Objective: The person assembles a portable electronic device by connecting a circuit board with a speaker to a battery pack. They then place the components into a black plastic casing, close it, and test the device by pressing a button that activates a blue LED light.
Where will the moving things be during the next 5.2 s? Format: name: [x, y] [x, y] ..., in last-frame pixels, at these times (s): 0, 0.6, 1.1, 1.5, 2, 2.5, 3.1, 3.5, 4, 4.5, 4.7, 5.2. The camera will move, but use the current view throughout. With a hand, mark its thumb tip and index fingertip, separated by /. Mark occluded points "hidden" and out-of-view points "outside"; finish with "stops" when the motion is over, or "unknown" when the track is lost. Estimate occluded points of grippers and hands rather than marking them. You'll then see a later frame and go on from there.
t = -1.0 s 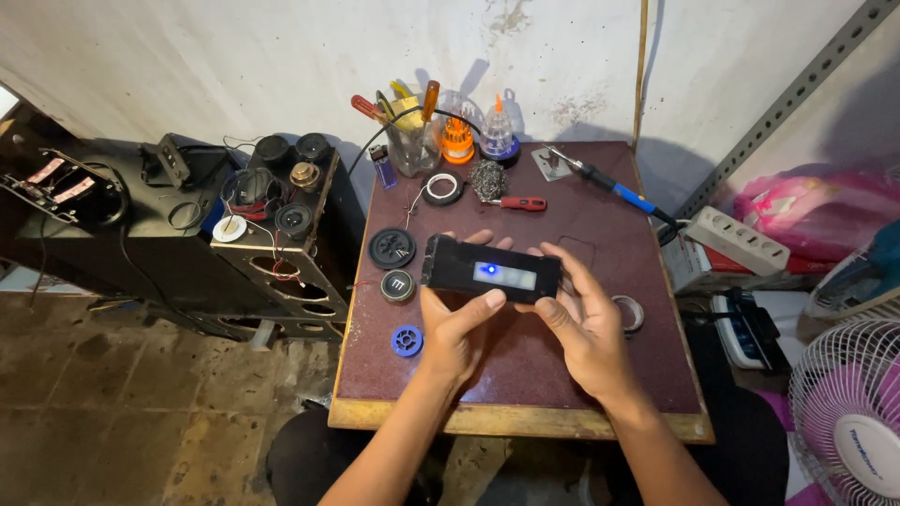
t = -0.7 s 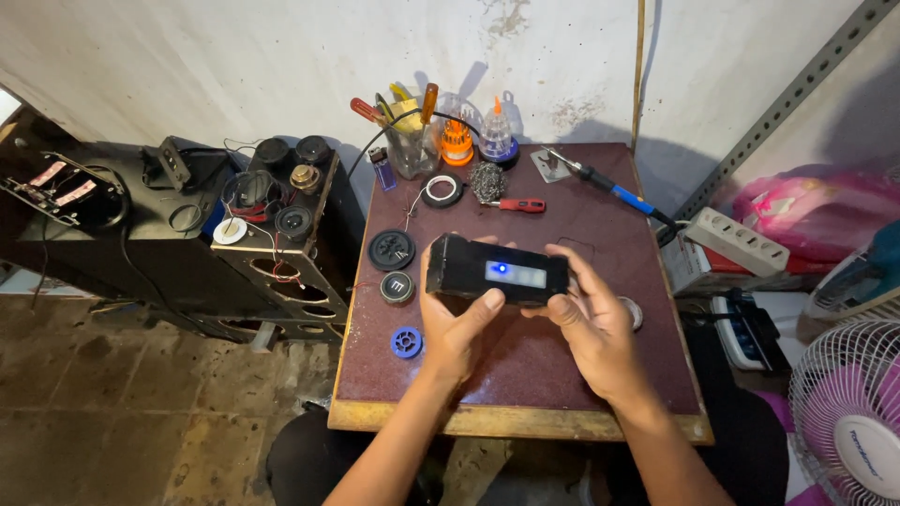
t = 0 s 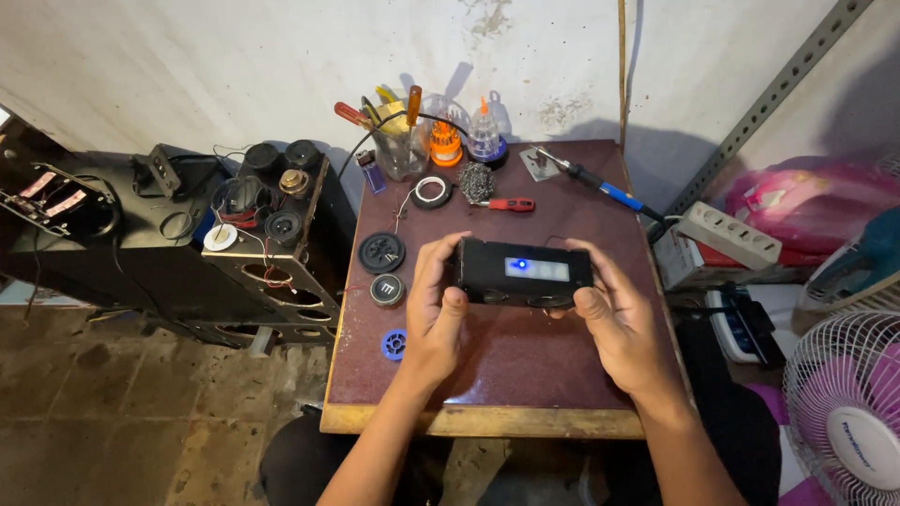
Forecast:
black portable speaker with blue LED: [525, 273] [537, 277] [544, 292] [546, 297] stops
left hand: [453, 289]/[465, 231] [460, 303]/[470, 235] [488, 284]/[485, 263] [491, 281]/[492, 272] [491, 278]/[495, 267] [508, 300]/[492, 256] [490, 288]/[490, 254] [489, 288]/[493, 256] stops
right hand: [581, 287]/[574, 238] [601, 310]/[594, 242] [607, 274]/[599, 257] [606, 274]/[596, 265] [607, 272]/[598, 268] [611, 270]/[600, 271] [615, 270]/[602, 272] stops

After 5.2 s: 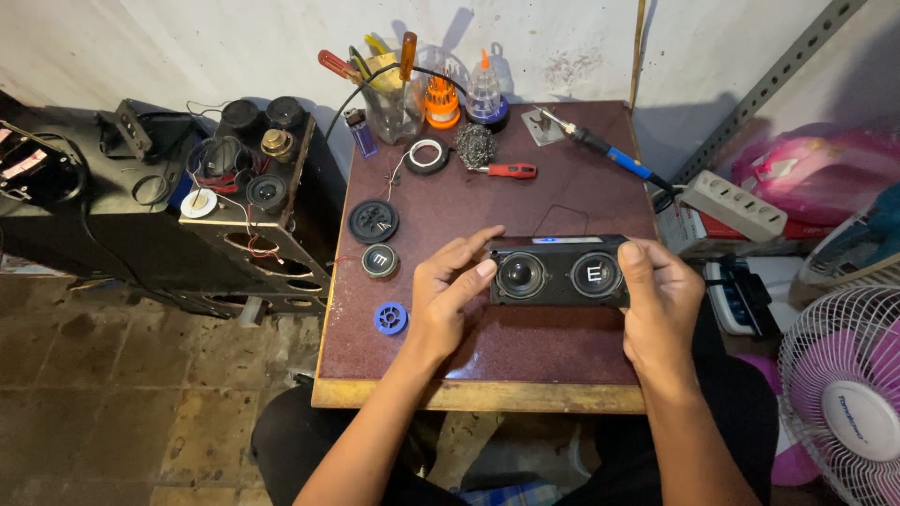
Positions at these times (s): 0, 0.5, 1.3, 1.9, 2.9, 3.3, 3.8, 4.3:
right hand: [631, 244]/[617, 245] [629, 239]/[613, 254] [634, 240]/[620, 273] [635, 242]/[620, 272] [634, 243]/[612, 247] [632, 244]/[615, 239] [636, 244]/[615, 240] [639, 250]/[613, 250]

